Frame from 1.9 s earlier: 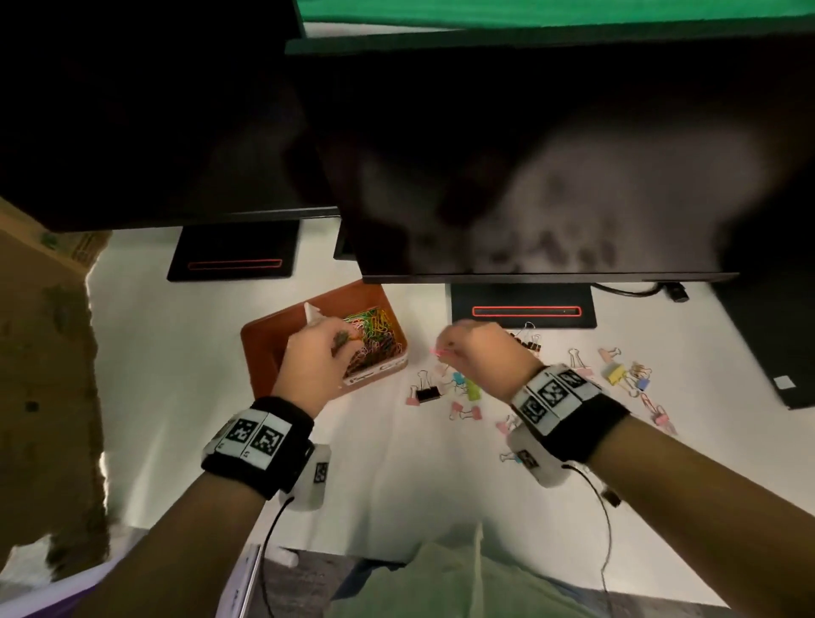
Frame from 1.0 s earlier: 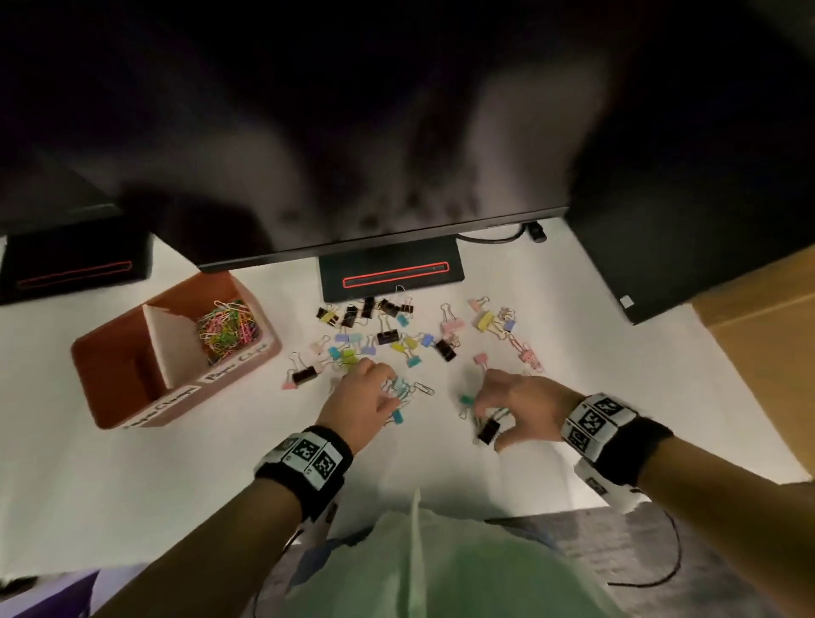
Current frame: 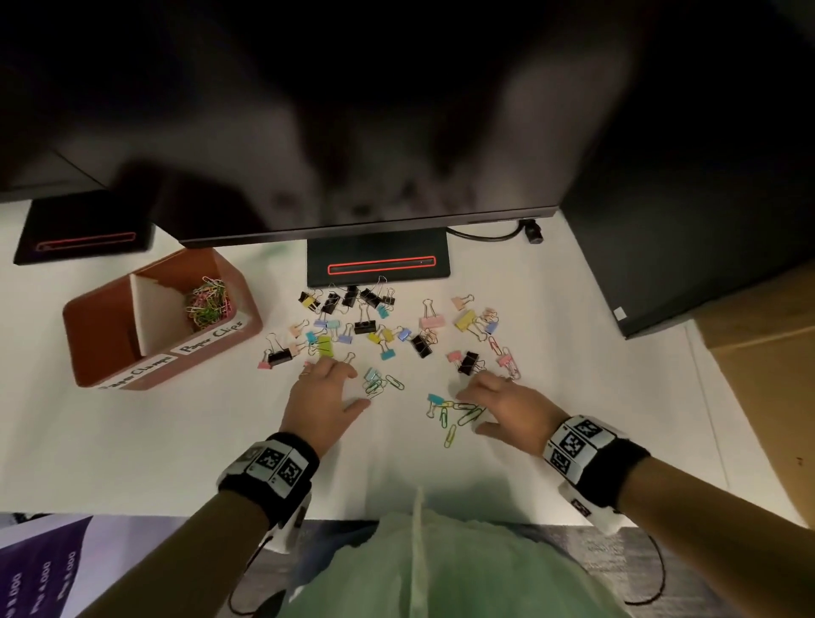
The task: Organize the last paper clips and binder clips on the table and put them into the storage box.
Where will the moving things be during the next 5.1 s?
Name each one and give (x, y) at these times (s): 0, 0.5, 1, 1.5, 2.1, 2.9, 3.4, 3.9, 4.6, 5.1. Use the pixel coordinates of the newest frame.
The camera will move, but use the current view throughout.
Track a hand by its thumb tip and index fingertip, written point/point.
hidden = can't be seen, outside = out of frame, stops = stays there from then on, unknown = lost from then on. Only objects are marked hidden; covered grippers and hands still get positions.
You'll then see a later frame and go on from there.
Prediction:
teal binder clip: (436, 400) (436, 400) (432, 395) (409, 375) (410, 375) (411, 376) (394, 347) hidden hidden hidden
left hand: (366, 404)/(352, 379) (374, 377)/(370, 376) (372, 379)/(371, 380) (317, 347)/(320, 348) (190, 307)/(195, 296) (425, 383)/(415, 366) (402, 350)/(399, 344) (410, 381)/(397, 374) (439, 405)/(453, 400) (447, 404)/(443, 403)
right hand: (477, 428)/(458, 395) (460, 407)/(459, 404) (437, 400)/(438, 391) (431, 382)/(425, 375) (184, 297)/(188, 275) (513, 343)/(517, 334) (500, 337)/(497, 341) (511, 371)/(516, 357) (523, 385)/(516, 367) (496, 386)/(493, 377)

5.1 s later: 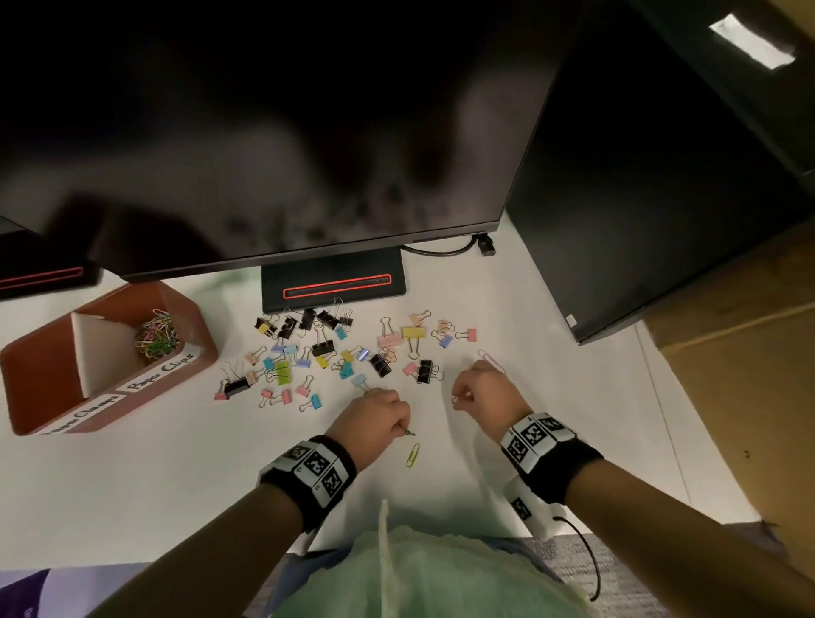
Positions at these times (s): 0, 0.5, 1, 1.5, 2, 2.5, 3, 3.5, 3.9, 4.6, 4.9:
black binder clip: (236, 386) (236, 386) (236, 386) (236, 386) (236, 386) (236, 386) (236, 386) (236, 386) (236, 386) (246, 393) (250, 396)
black binder clip: (424, 371) (424, 371) (424, 371) (424, 372) (437, 366) (439, 359) (459, 341) stops
black binder clip: (379, 364) (379, 364) (379, 364) (379, 364) (379, 364) (379, 364) (379, 364) (369, 369) stops
yellow-green paper clip: (413, 455) (413, 455) (412, 440) (393, 428) (389, 424) hidden hidden hidden hidden hidden hidden
left hand: (407, 423)/(404, 421) (415, 435)/(416, 430) (410, 430)/(412, 429) (389, 419)/(396, 417) (389, 422)/(392, 415) (413, 384)/(423, 372) (350, 380)/(349, 342) (320, 400)/(331, 376) (155, 354)/(159, 343) (201, 413)/(216, 371) (232, 402)/(249, 369)
right hand: (456, 401)/(453, 391) (472, 397)/(465, 400) (475, 369)/(479, 368) (450, 380)/(426, 363) (472, 361)/(454, 346) (448, 366)/(436, 360) (472, 334)/(459, 312) (395, 358)/(379, 354) (236, 330)/(224, 319) (263, 358)/(267, 336) (249, 394)/(255, 362)

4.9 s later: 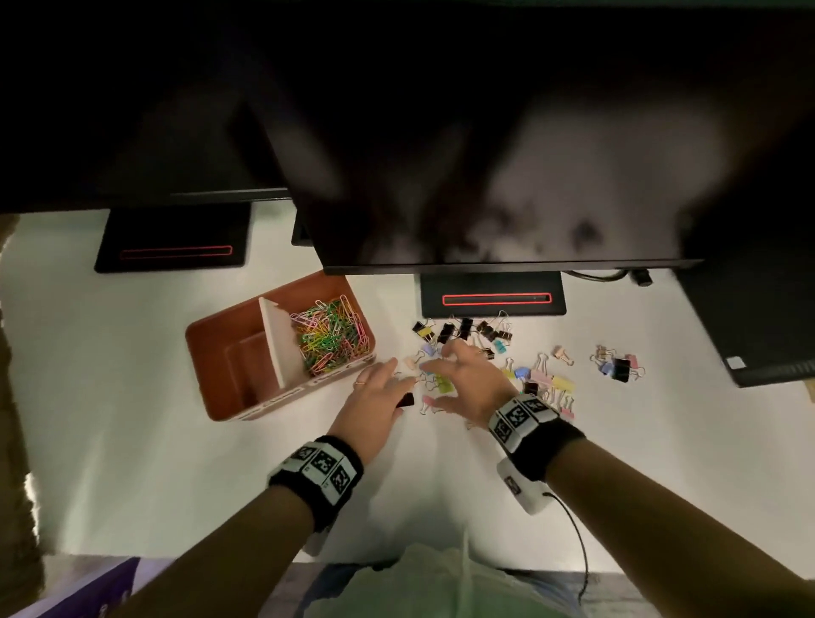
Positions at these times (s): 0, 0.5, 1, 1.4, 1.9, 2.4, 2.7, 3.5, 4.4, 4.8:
black binder clip: (405, 400) (397, 410) (399, 410) (389, 394) (320, 368) (257, 345) (257, 345) (257, 345) hidden hidden
lime green binder clip: (443, 384) (445, 384) (436, 372) (442, 374) (263, 355) (263, 395) stops
left hand: (398, 406)/(414, 373) (384, 415)/(396, 406) (387, 415)/(398, 408) (375, 398)/(386, 386) (218, 364)/(219, 344) (408, 381)/(415, 341) (430, 359)/(436, 312) (429, 365)/(437, 360) (252, 368)/(264, 340) (432, 424)/(427, 369)
right hand: (425, 400)/(421, 367) (437, 395)/(435, 386) (435, 382)/(422, 360) (431, 382)/(427, 370) (242, 386)/(235, 348) (439, 347)/(443, 310) (443, 353)/(439, 326) (452, 367)/(452, 357) (323, 356)/(320, 329) (444, 407)/(432, 355)

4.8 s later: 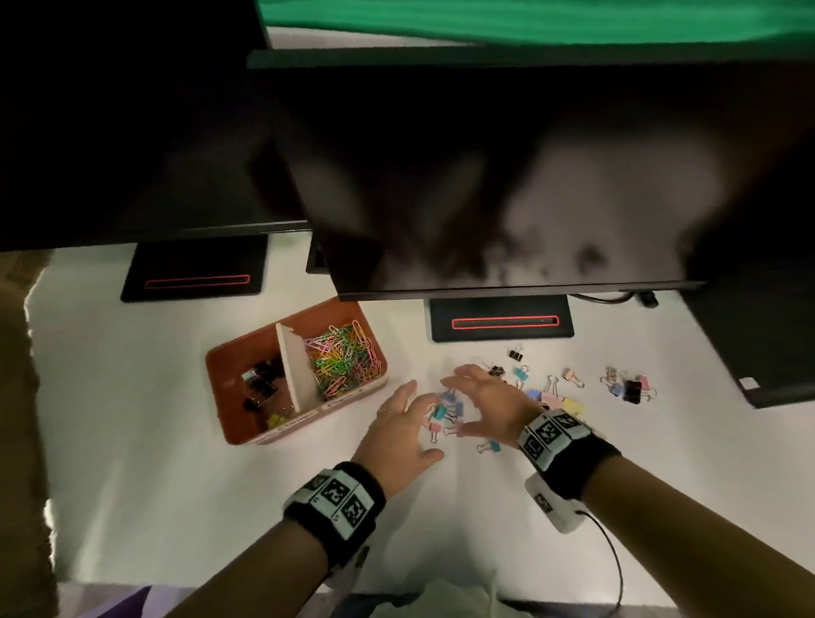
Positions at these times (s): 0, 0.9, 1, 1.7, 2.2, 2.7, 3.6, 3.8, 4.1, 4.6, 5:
left hand: (444, 448)/(437, 392) (422, 417)/(418, 415) (422, 419)/(419, 418) (258, 405)/(246, 381) (407, 427)/(415, 392) (429, 436)/(441, 417) (308, 420)/(304, 413) (233, 384)/(229, 380) (246, 373)/(258, 347) (474, 451)/(479, 411) (468, 436)/(474, 430)
right hand: (456, 431)/(442, 378) (440, 416)/(439, 405) (440, 416)/(438, 411) (254, 386)/(250, 369) (470, 384)/(463, 345) (475, 408)/(467, 390) (357, 391)/(344, 384) (261, 389)/(248, 368) (323, 388)/(317, 349) (506, 396)/(510, 349) (498, 421)/(480, 396)

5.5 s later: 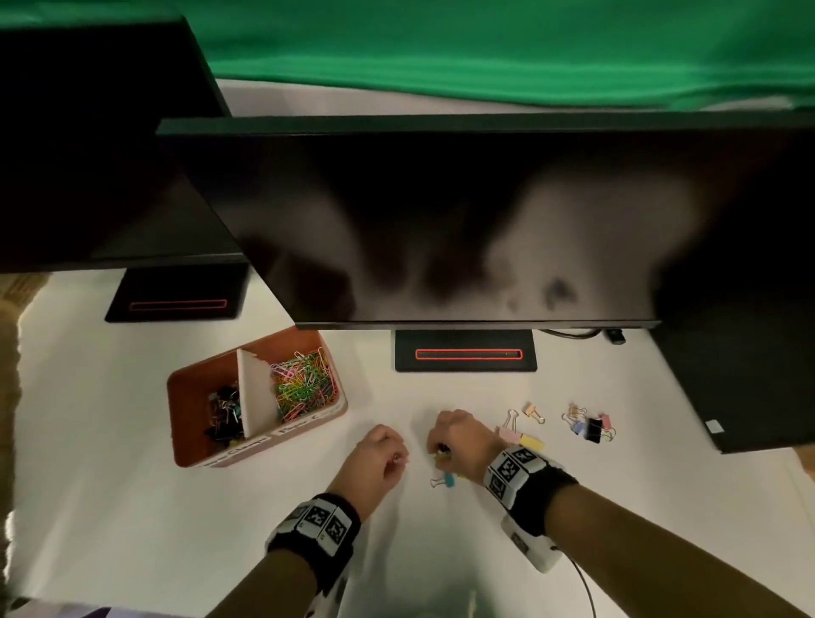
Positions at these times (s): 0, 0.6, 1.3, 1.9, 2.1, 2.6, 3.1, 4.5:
teal binder clip: (447, 479) (447, 479) (447, 479) (447, 479) (392, 472) hidden hidden hidden
left hand: (401, 464)/(407, 462) (319, 437)/(323, 428) (323, 470)/(327, 464) (341, 469)/(362, 445) (347, 471)/(376, 452) (338, 470)/(356, 453) (182, 421)/(197, 382) (447, 478)/(458, 469)
right hand: (438, 458)/(429, 446) (396, 452)/(388, 450) (365, 462)/(359, 448) (391, 464)/(380, 445) (396, 486)/(380, 463) (379, 461)/(372, 452) (207, 428)/(196, 399) (506, 458)/(495, 428)

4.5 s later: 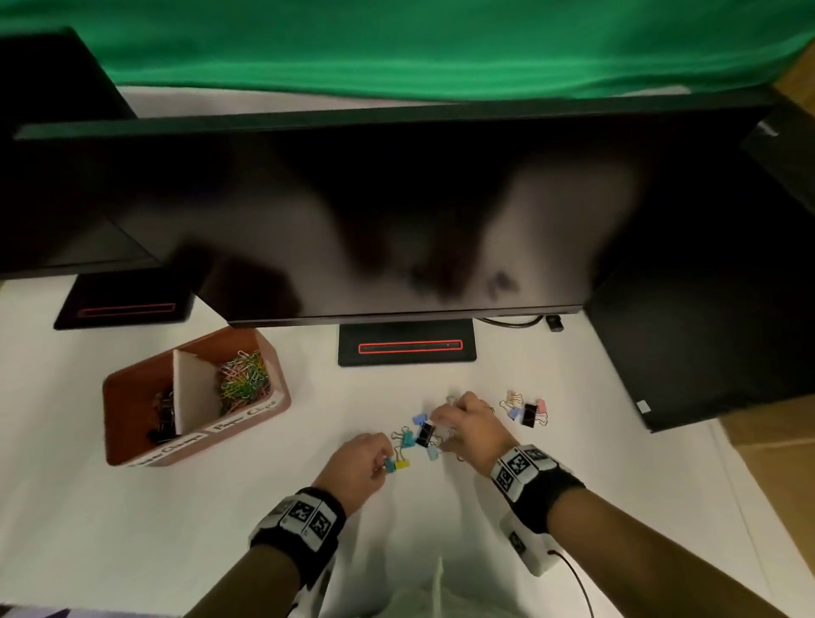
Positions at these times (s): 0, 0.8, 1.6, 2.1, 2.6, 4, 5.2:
left hand: (382, 467)/(394, 457) (403, 440)/(416, 428) (247, 419)/(240, 404) (107, 420)/(129, 376) (356, 449)/(361, 409) (353, 451)/(360, 443) (352, 403)/(356, 382)
right hand: (441, 445)/(432, 417) (453, 425)/(441, 410) (296, 406)/(282, 394) (120, 405)/(113, 373) (434, 450)/(436, 411) (430, 466)/(429, 461) (441, 406)/(455, 369)

